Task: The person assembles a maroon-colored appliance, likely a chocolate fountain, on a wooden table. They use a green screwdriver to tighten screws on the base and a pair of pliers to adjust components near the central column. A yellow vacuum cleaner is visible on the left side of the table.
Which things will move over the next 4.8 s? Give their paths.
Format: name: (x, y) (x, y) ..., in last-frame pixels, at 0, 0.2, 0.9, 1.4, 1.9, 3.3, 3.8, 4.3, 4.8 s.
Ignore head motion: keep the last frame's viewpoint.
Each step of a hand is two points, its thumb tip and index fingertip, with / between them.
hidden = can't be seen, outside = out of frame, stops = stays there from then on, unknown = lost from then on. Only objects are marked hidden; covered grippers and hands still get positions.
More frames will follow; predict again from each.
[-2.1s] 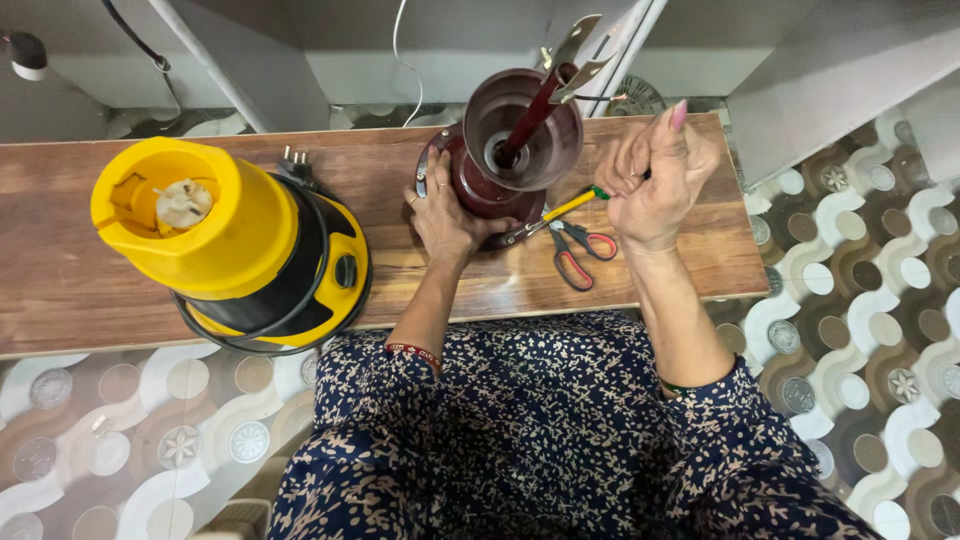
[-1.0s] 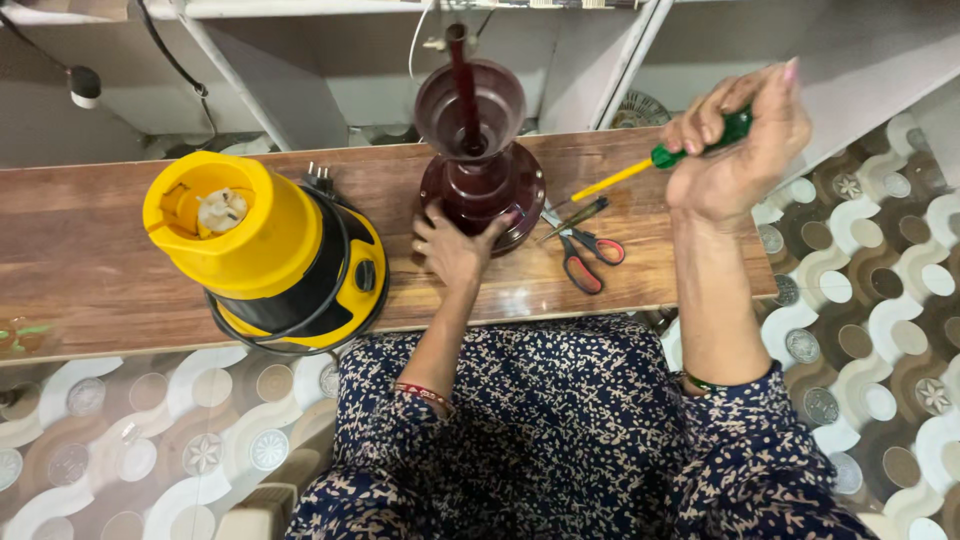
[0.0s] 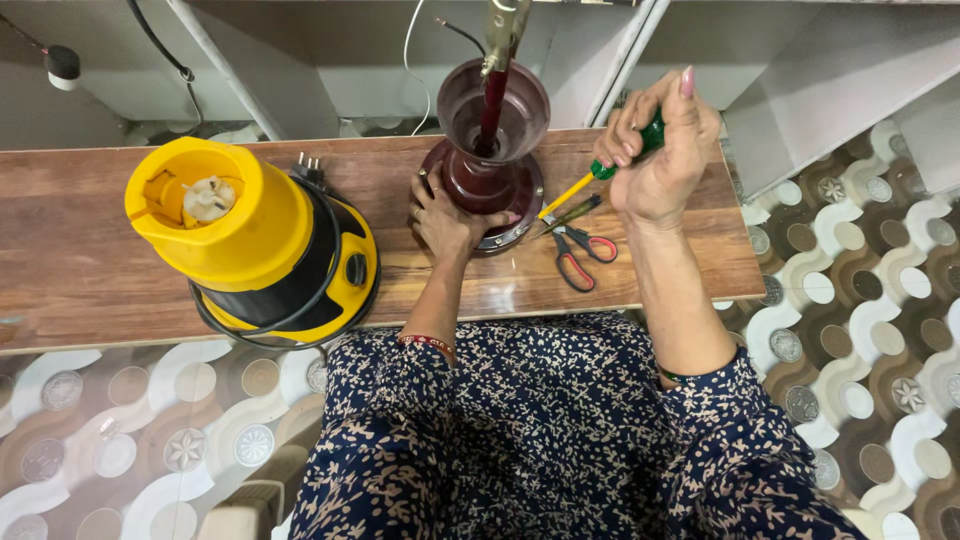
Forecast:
green-handled screwdriver with yellow shaft: (597, 172) (590, 173) (554, 164) (562, 174) (553, 176) (548, 194) (563, 194) (581, 173) (576, 172)
right hand: (699, 80)/(646, 132) (694, 81)/(641, 133) (555, 107)/(563, 115) (543, 145)/(597, 128) (541, 143)/(593, 131) (570, 110)/(557, 169) (632, 101)/(583, 147) (664, 87)/(618, 120) (580, 106)/(570, 134)

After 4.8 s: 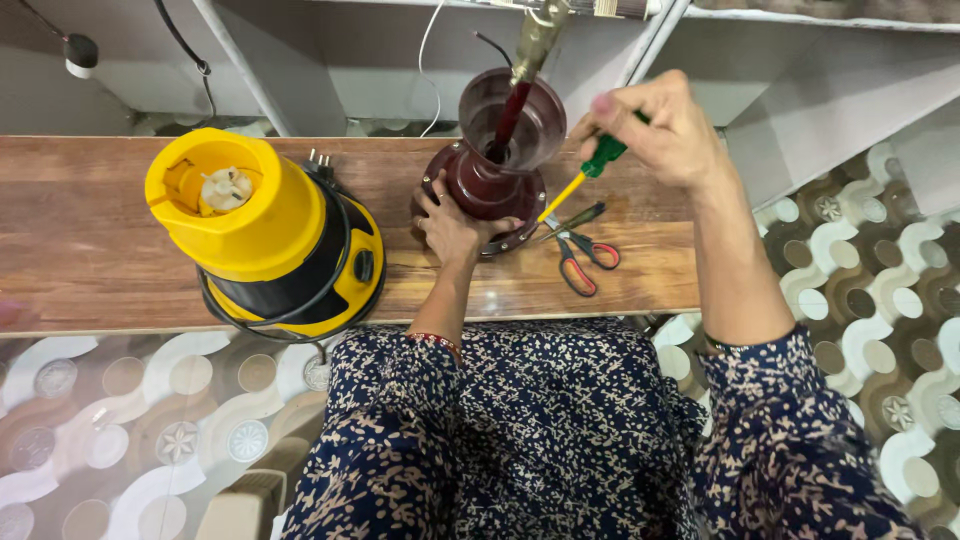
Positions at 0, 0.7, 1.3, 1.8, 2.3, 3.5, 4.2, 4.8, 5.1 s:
maroon fan motor with rod and canopy: (492, 170) (494, 185) (494, 185) (477, 171) (481, 171) (483, 191) (469, 178) (474, 181) (482, 188)
green-handled screwdriver with yellow shaft: (588, 171) (563, 196) (582, 194) (587, 167) (552, 195) (566, 203) (584, 169) (580, 176) (566, 194)
left hand: (518, 224)/(438, 171) (503, 246)/(458, 158) (510, 243)/(445, 167) (509, 221)/(417, 183) (488, 244)/(432, 154) (497, 249)/(428, 172) (497, 236)/(409, 186) (485, 252)/(420, 166) (480, 257)/(437, 164)
right hand: (596, 107)/(584, 134) (579, 121)/(585, 168) (649, 99)/(618, 139) (689, 60)/(644, 102) (562, 134)/(529, 119) (622, 117)/(604, 122) (655, 64)/(625, 74) (598, 102)/(563, 101) (584, 112)/(558, 134)

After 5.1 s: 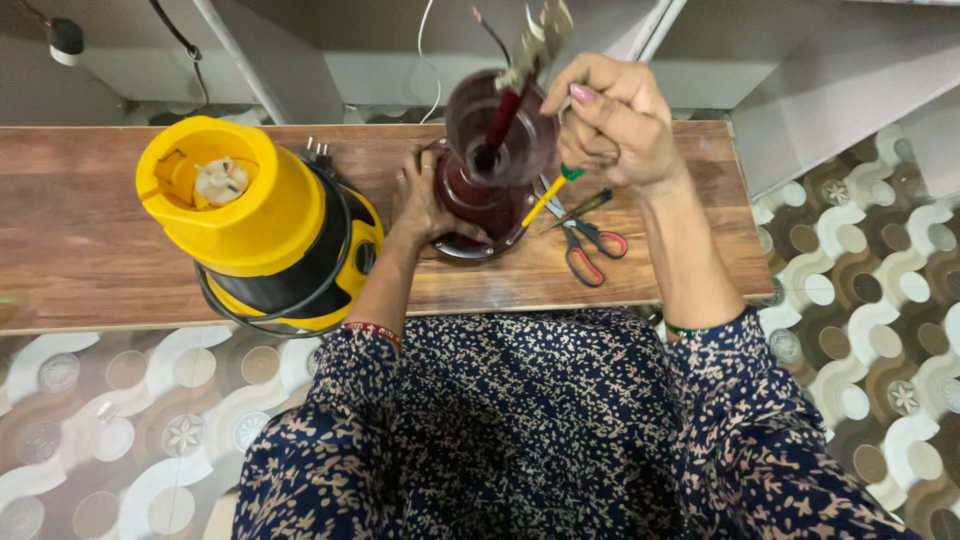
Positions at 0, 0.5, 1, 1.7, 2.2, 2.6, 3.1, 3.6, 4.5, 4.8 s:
maroon fan motor with rod and canopy: (485, 171) (480, 183) (485, 183) (465, 163) (463, 163) (462, 162) (463, 162) (464, 162) (471, 168) (470, 169)
green-handled screwdriver with yellow shaft: (567, 175) (559, 206) (565, 202) (606, 163) (592, 168) (576, 169) (571, 171) (584, 164) (546, 177) (585, 164)
left hand: (483, 242)/(439, 147) (480, 244)/(437, 147) (484, 241)/(437, 148) (490, 220)/(411, 159) (498, 216)/(402, 176) (496, 215)/(403, 175) (498, 218)/(403, 177) (497, 218)/(405, 175) (496, 230)/(415, 161) (496, 229)/(413, 166)
right hand: (585, 89)/(559, 113) (622, 144)/(584, 175) (633, 128)/(596, 159) (705, 73)/(663, 96) (680, 61)/(636, 99) (650, 65)/(610, 103) (642, 68)/(606, 100) (669, 60)/(627, 92) (558, 87)/(535, 131) (662, 69)/(633, 93)

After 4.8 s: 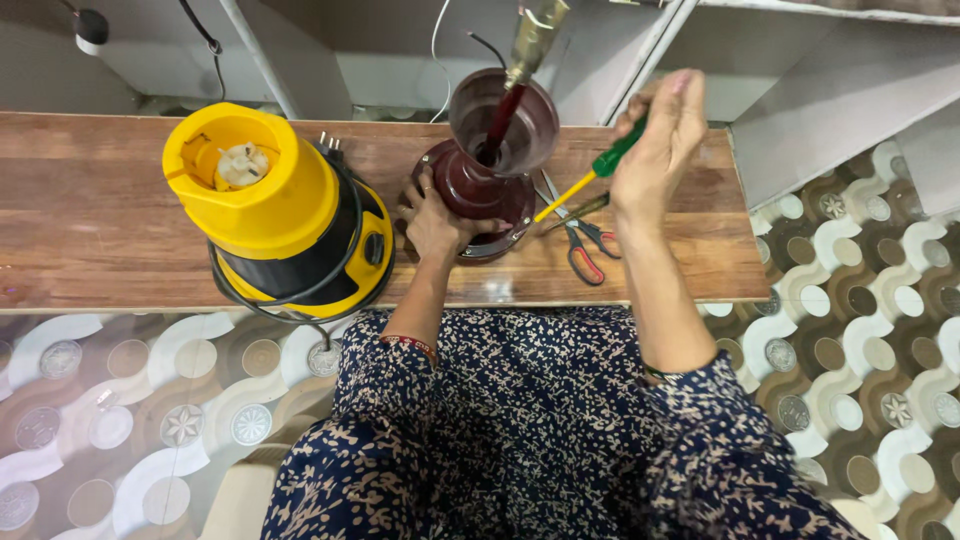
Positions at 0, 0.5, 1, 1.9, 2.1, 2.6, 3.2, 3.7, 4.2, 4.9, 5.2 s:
green-handled screwdriver with yellow shaft: (598, 170) (575, 162) (576, 162) (566, 168) (575, 166) (585, 167) (586, 165) (580, 164) (585, 167) (575, 183) (572, 191)
left hand: (503, 231)/(422, 165) (502, 224)/(416, 164) (502, 220)/(413, 165) (501, 222)/(415, 161) (503, 221)/(414, 166) (503, 216)/(415, 166) (501, 217)/(415, 163) (503, 219)/(416, 162) (500, 218)/(415, 159) (485, 234)/(445, 140) (494, 236)/(446, 140)
right hand: (680, 79)/(650, 102) (592, 135)/(612, 118) (592, 145)/(604, 116) (556, 133)/(608, 118) (599, 149)/(599, 114) (604, 154)/(613, 116) (606, 145)/(611, 106) (609, 145)/(603, 107) (579, 135)/(625, 124) (602, 122)/(580, 161) (603, 143)/(596, 184)

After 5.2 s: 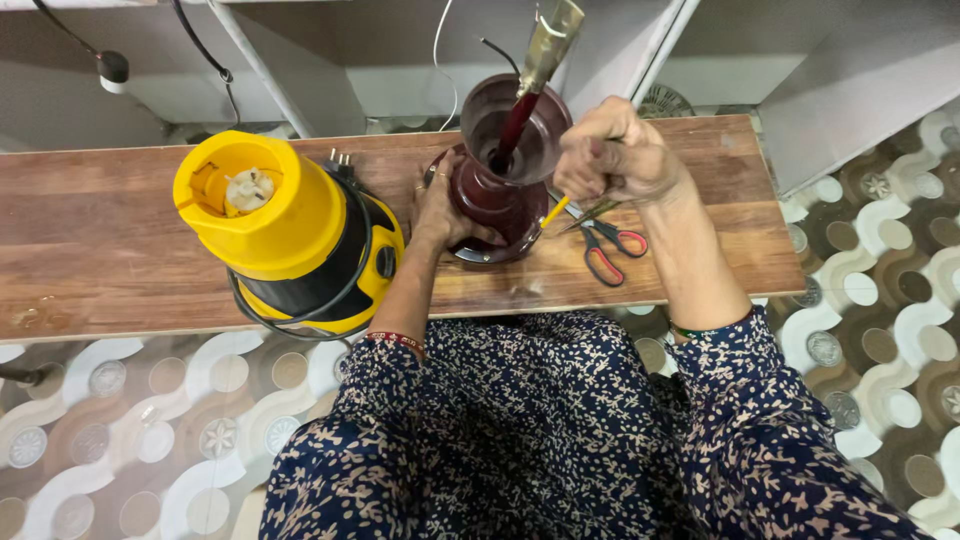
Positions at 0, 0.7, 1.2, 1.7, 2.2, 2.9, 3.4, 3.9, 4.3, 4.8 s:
green-handled screwdriver with yellow shaft: (570, 197) (592, 179) (609, 161) (598, 180) (577, 205) (575, 217) (570, 219) (571, 220) (584, 210) (619, 170)
left hand: (504, 243)/(451, 150) (502, 243)/(443, 156) (503, 238)/(426, 162) (497, 248)/(433, 157) (492, 250)/(470, 146) (486, 247)/(454, 141) (486, 250)/(452, 147) (489, 253)/(470, 152) (494, 252)/(457, 147) (500, 237)/(418, 172)
right hand: (596, 147)/(595, 187) (634, 79)/(620, 134) (703, 45)/(651, 89) (601, 121)/(561, 108) (625, 107)/(601, 167) (629, 132)/(595, 180) (616, 140)/(586, 187) (624, 143)/(593, 185) (651, 111)/(613, 159) (701, 63)/(675, 99)

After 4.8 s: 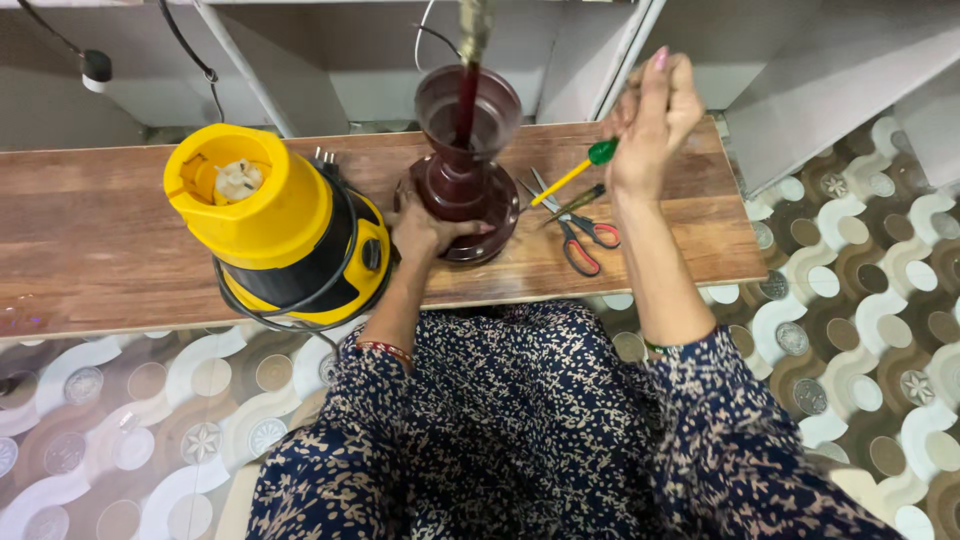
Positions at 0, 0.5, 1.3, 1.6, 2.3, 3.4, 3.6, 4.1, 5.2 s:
maroon fan motor with rod and canopy: (461, 170) (464, 175) (468, 169) (470, 171) (470, 171) (481, 189) (483, 191) (483, 186) (469, 172)
green-handled screwdriver with yellow shaft: (594, 158) (659, 161) (587, 151) (583, 151) (575, 153) (549, 196) (552, 201) (554, 192) (617, 143)
left hand: (485, 228)/(405, 164) (489, 253)/(411, 200) (501, 233)/(431, 160) (496, 237)/(431, 162) (497, 237)/(434, 163) (478, 259)/(440, 160) (479, 256)/(442, 161) (481, 253)/(443, 157) (506, 226)/(416, 200)
right hand: (667, 55)/(645, 90) (735, 57)/(724, 85) (614, 52)/(613, 82) (611, 48)/(611, 80) (592, 55)/(593, 84) (564, 130)/(545, 139) (569, 135)/(554, 145) (582, 117)/(570, 121) (697, 46)/(687, 38)

